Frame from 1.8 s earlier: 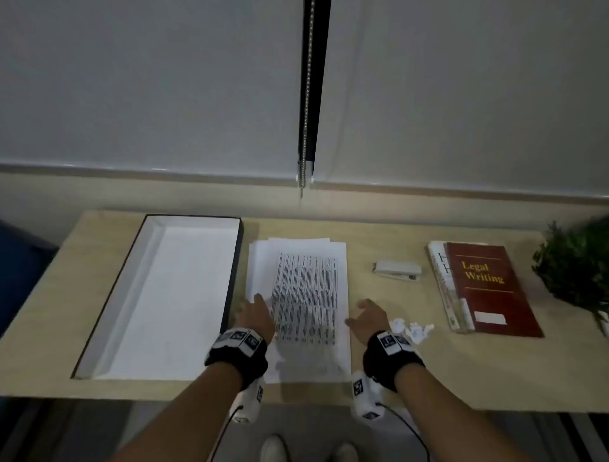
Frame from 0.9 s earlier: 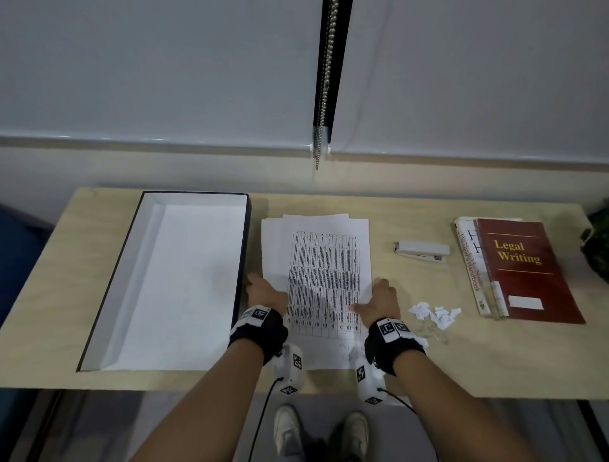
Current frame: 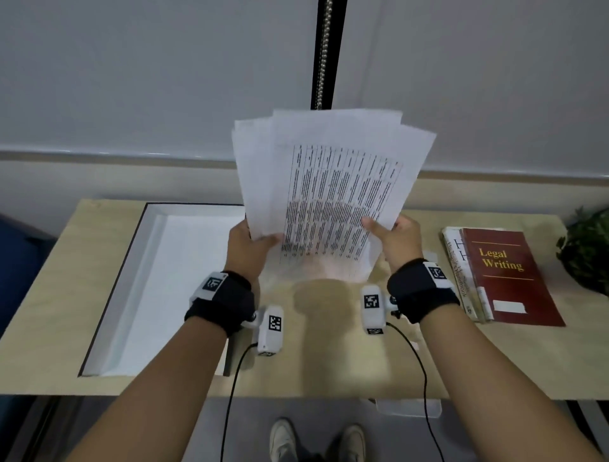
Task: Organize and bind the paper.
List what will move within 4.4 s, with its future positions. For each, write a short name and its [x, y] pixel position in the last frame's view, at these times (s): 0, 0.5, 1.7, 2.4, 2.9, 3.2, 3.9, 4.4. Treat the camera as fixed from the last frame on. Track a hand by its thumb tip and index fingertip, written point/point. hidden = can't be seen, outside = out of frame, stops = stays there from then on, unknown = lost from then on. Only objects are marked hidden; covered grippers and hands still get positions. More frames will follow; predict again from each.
stack of printed paper sheets: [328, 198] [329, 215] [322, 215] [345, 222] [332, 252] [331, 252] [342, 242] [345, 253]
left hand: [281, 239]/[278, 223] [285, 246]/[284, 235] [290, 259]/[285, 259] [277, 236]/[276, 224] [273, 265]/[271, 254] [273, 270]/[272, 258] [310, 213]/[305, 226] [303, 226]/[301, 209]
right hand: [364, 222]/[366, 210] [364, 232]/[363, 225] [381, 261]/[380, 249] [420, 240]/[419, 225] [401, 263]/[399, 253] [399, 264]/[395, 255] [361, 242]/[369, 203] [383, 245]/[382, 235]

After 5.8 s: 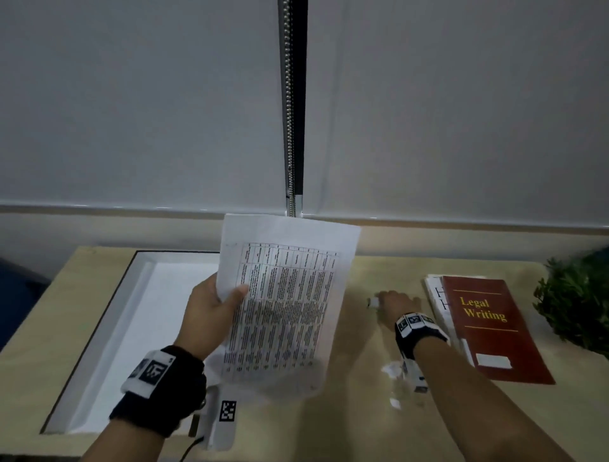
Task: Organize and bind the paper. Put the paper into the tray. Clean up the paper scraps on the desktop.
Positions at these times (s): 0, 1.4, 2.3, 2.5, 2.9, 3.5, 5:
stack of printed paper sheets: [283, 307] [313, 365] [271, 374] [262, 371] [214, 336] [140, 329] hidden
white stapler: [379, 303] [368, 218] [394, 286] [395, 293] [397, 308] stops
left hand: [244, 284]/[247, 280] [306, 329]/[297, 341] [239, 340]/[230, 357] [231, 340]/[229, 349] [175, 297]/[182, 292] [72, 375]/[102, 346] unknown
right hand: [381, 313]/[378, 297] [352, 200]/[358, 205] [391, 285]/[396, 292] [389, 290]/[397, 298] [269, 350]/[266, 339] [180, 341]/[199, 322] unknown

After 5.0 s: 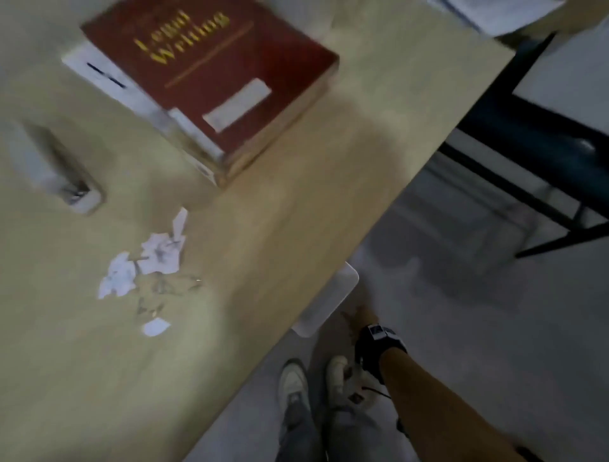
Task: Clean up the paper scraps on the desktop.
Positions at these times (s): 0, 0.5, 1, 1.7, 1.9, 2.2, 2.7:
white plastic waste bin: [325, 299] [327, 311] [331, 334] [322, 341] [324, 342] [308, 370] [326, 348]
clump of white paper scraps: [118, 275] [118, 275] [118, 275] [118, 275] [118, 275] [122, 270] [317, 388]

